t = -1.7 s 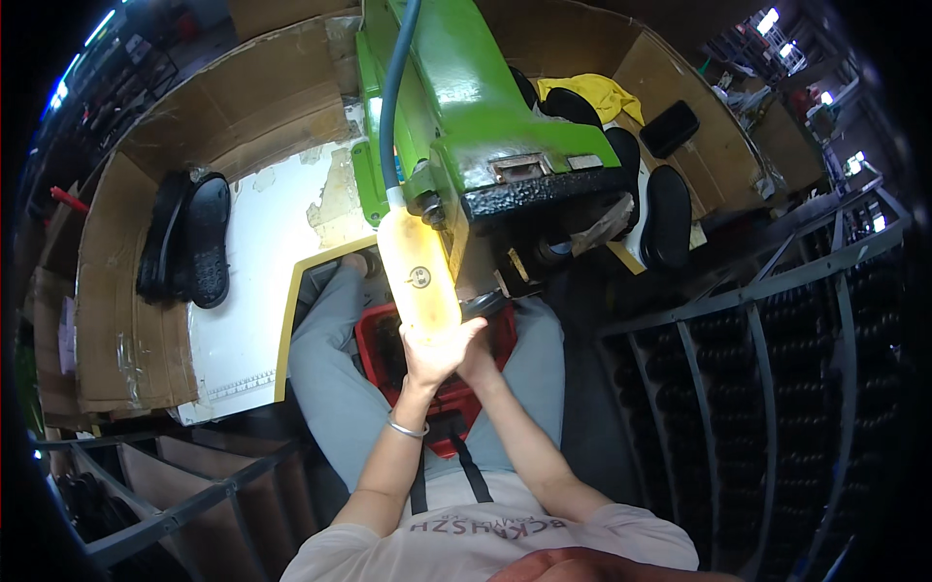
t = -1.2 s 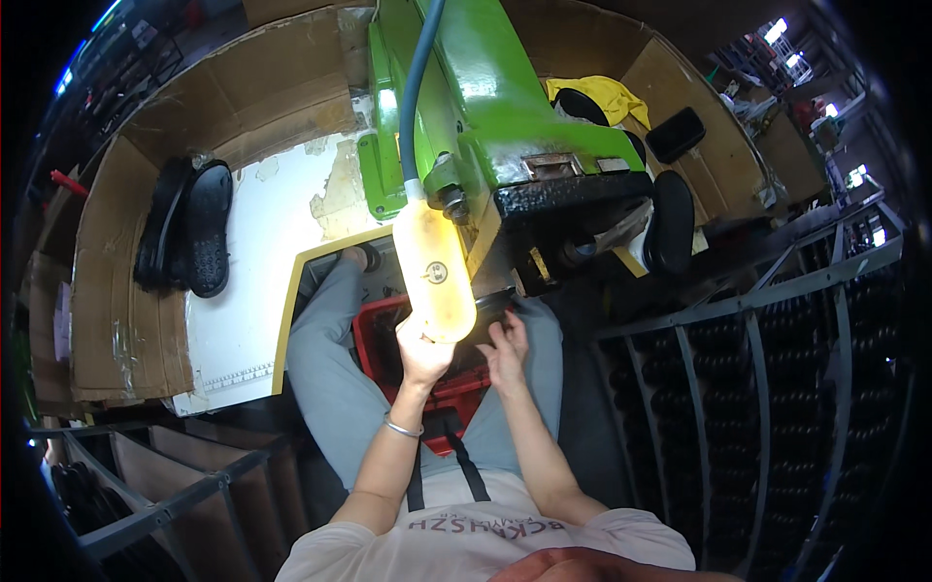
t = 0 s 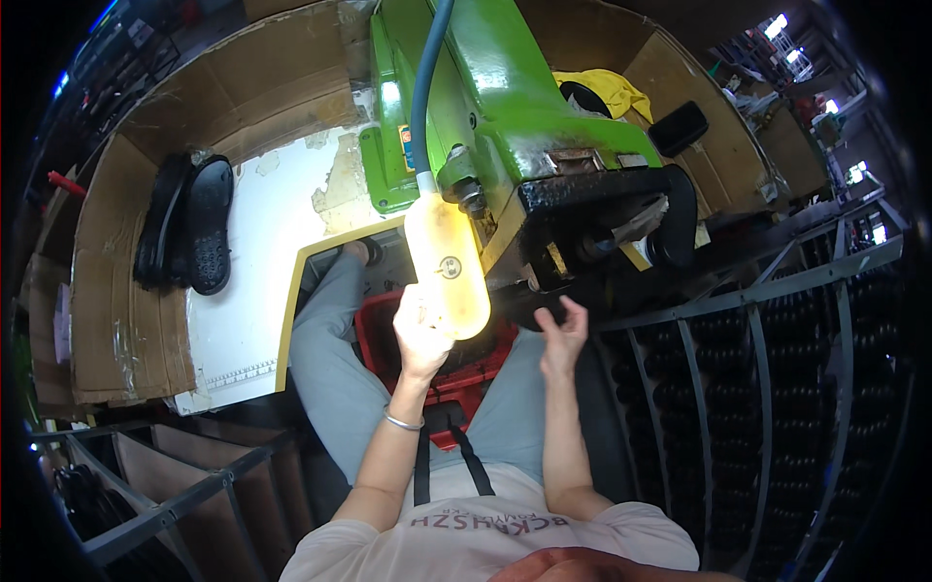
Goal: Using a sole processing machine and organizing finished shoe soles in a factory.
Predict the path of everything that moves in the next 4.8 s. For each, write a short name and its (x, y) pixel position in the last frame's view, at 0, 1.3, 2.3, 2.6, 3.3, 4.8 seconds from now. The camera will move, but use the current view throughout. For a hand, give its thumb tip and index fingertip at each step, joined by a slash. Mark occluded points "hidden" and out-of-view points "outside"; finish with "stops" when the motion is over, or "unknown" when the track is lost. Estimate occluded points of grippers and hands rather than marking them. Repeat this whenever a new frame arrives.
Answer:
black rubber shoe sole: (510, 306) (501, 298) (506, 295) (521, 293) (411, 317) (457, 349)
left hand: (460, 314)/(442, 290) (406, 323)/(382, 309) (503, 309)/(453, 276) (454, 312)/(438, 298) (337, 344)/(324, 330) (432, 398)/(434, 391)
right hand: (536, 313)/(561, 297) (560, 297)/(600, 267) (557, 289)/(570, 268) (582, 279)/(625, 255) (460, 316)/(509, 283) (480, 342)/(480, 309)

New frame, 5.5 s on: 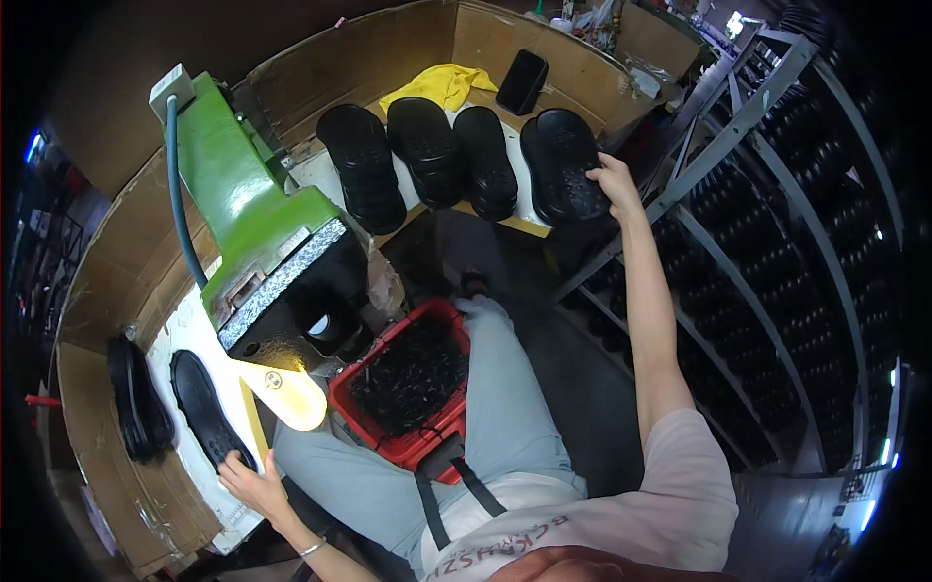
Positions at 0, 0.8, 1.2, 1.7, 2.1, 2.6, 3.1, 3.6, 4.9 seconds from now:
black rubber shoe sole: (568, 163) (496, 186) stops
black rubber shoe sole: (207, 412) (385, 350) (339, 386) (360, 381) (391, 343) (398, 344) (344, 390) (364, 372) (415, 335)
left hand: (262, 455)/(236, 455) (371, 402)/(345, 388) (326, 434)/(304, 428) (369, 400)/(345, 391) (393, 372)/(371, 359) (385, 378)/(347, 361) (304, 446)/(286, 442) (373, 380)/(345, 370) (398, 381)/(373, 353)
right hand: (588, 180)/(582, 162) (444, 307)/(473, 232) (398, 343)/(420, 266) (370, 375)/(387, 328) (401, 356)/(402, 324) (449, 313)/(464, 279) (398, 359)/(411, 304) (377, 376)/(386, 329) (478, 307)/(495, 269)

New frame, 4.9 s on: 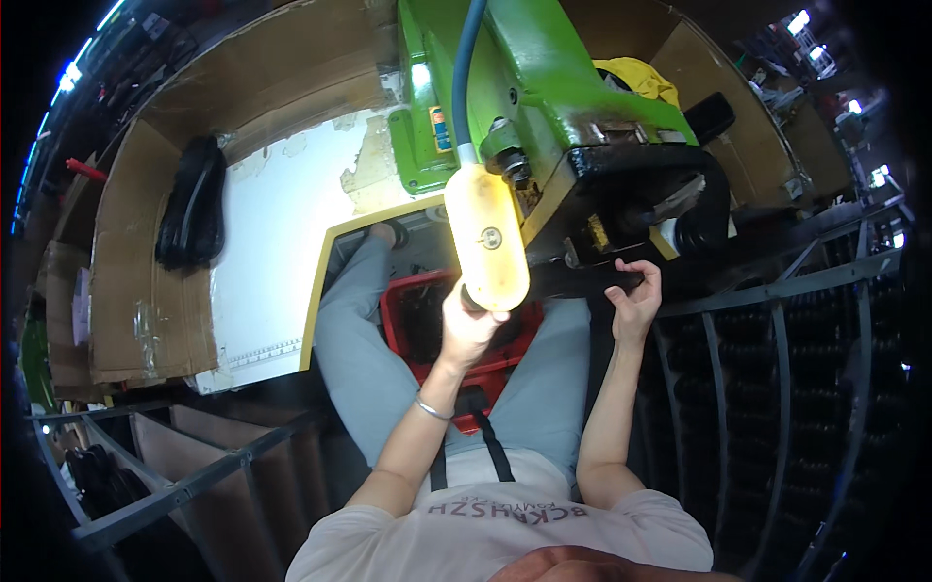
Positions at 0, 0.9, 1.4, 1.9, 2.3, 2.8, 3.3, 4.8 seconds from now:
black rubber shoe sole: (553, 281) (540, 284) (572, 275) (530, 286) (569, 267) (509, 282) (517, 299) (504, 334)
left hand: (508, 314)/(491, 275) (461, 322)/(463, 284) (487, 310)/(494, 270) (437, 334)/(445, 286) (523, 300)/(488, 261) (406, 324)/(398, 286) (482, 340)/(455, 295) (497, 349)/(496, 322)
right hand: (600, 288)/(630, 264) (587, 286)/(634, 244) (618, 275)/(671, 238) (574, 291)/(622, 250) (626, 267)/(664, 234) (543, 292)/(597, 244) (567, 292)/(585, 250) (498, 364)/(515, 316)

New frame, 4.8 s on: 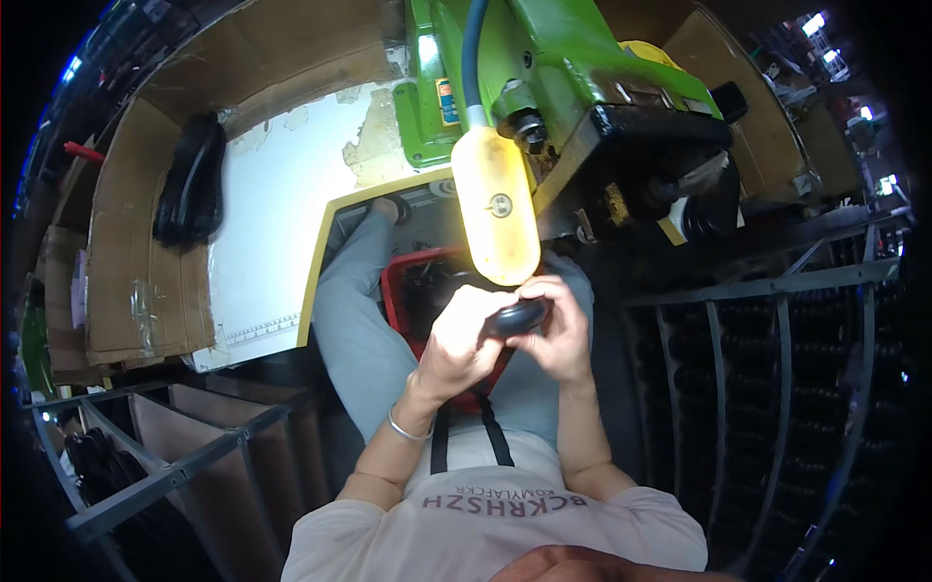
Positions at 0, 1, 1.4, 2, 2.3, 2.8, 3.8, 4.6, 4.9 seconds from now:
black rubber shoe sole: (513, 313) (527, 280) (755, 178) (727, 188) stops
black rubber shoe sole: (191, 179) (191, 179) (191, 181) (229, 235) (210, 262) (348, 277) (454, 267) (509, 256) (505, 261)
black rubber shoe sole: hidden hidden hidden (266, 248) (261, 257) (247, 246) stops
left hand: (504, 329)/(504, 300) (434, 282)/(415, 271) (215, 215)/(199, 208) (316, 303)/(281, 300) (313, 310)/(285, 313) (332, 349)/(312, 334) (397, 302)/(366, 280) (487, 274)/(472, 254) (500, 276)/(483, 257)
right hand: (504, 344)/(524, 295) (587, 325)/(609, 291) (715, 245)/(747, 254) (556, 248)/(550, 224) (467, 306)/(466, 318) (488, 319)/(504, 272) (533, 260)/(583, 217) (501, 268)/(537, 237) (524, 274)/(529, 252)

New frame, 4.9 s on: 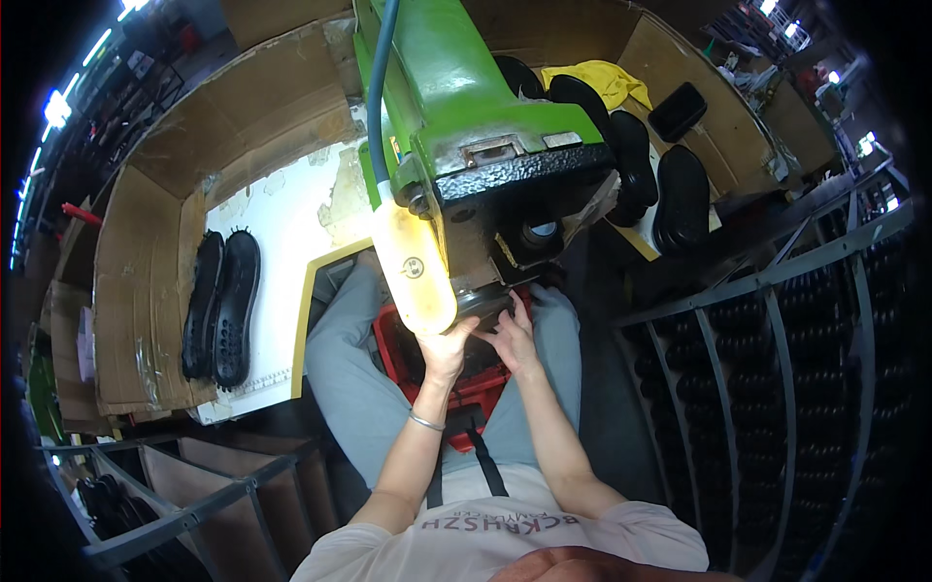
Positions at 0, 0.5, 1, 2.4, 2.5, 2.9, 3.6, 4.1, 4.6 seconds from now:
black rubber shoe sole: (478, 301) (484, 294) (500, 296) (483, 293) (464, 301) (414, 327) (473, 304) (516, 295) (435, 319)
left hand: (475, 317)/(457, 300) (493, 308)/(460, 291) (484, 314)/(460, 288) (416, 330)/(391, 321) (394, 339)/(370, 331) (343, 368)/(328, 361) (480, 322)/(455, 303) (474, 331)/(441, 299) (393, 372)/(358, 351)
right hand: (502, 311)/(507, 288) (448, 326)/(452, 303) (544, 298)/(570, 277) (555, 286)/(601, 248) (540, 293)/(587, 252) (479, 318)/(514, 274) (481, 316)/(492, 285) (576, 287)/(602, 274) (498, 306)/(525, 272)

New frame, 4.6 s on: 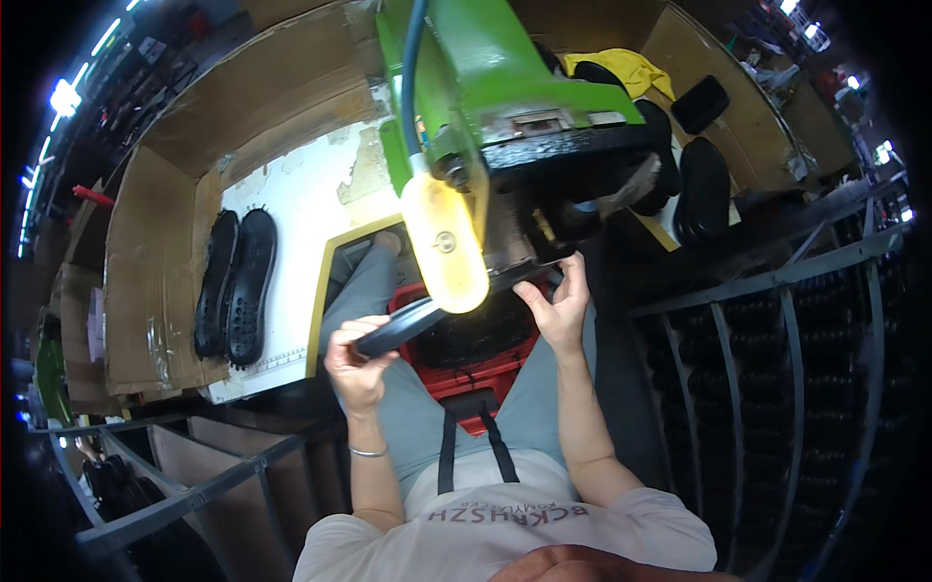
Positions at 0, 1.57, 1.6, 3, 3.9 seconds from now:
black rubber shoe sole: (454, 298) (708, 192) (709, 196) (704, 184) (704, 184)
black rubber shoe sole: (250, 287) (258, 279) (265, 276) (488, 283) (486, 283)
left hand: (408, 352)/(374, 330) (267, 331)/(249, 333) (277, 336)/(255, 335) (434, 320)/(412, 301) (464, 297)/(456, 279)
right hand: (516, 288)/(545, 255) (733, 208)/(742, 197) (728, 209)/(735, 199) (558, 266)/(597, 223) (487, 288)/(530, 265)

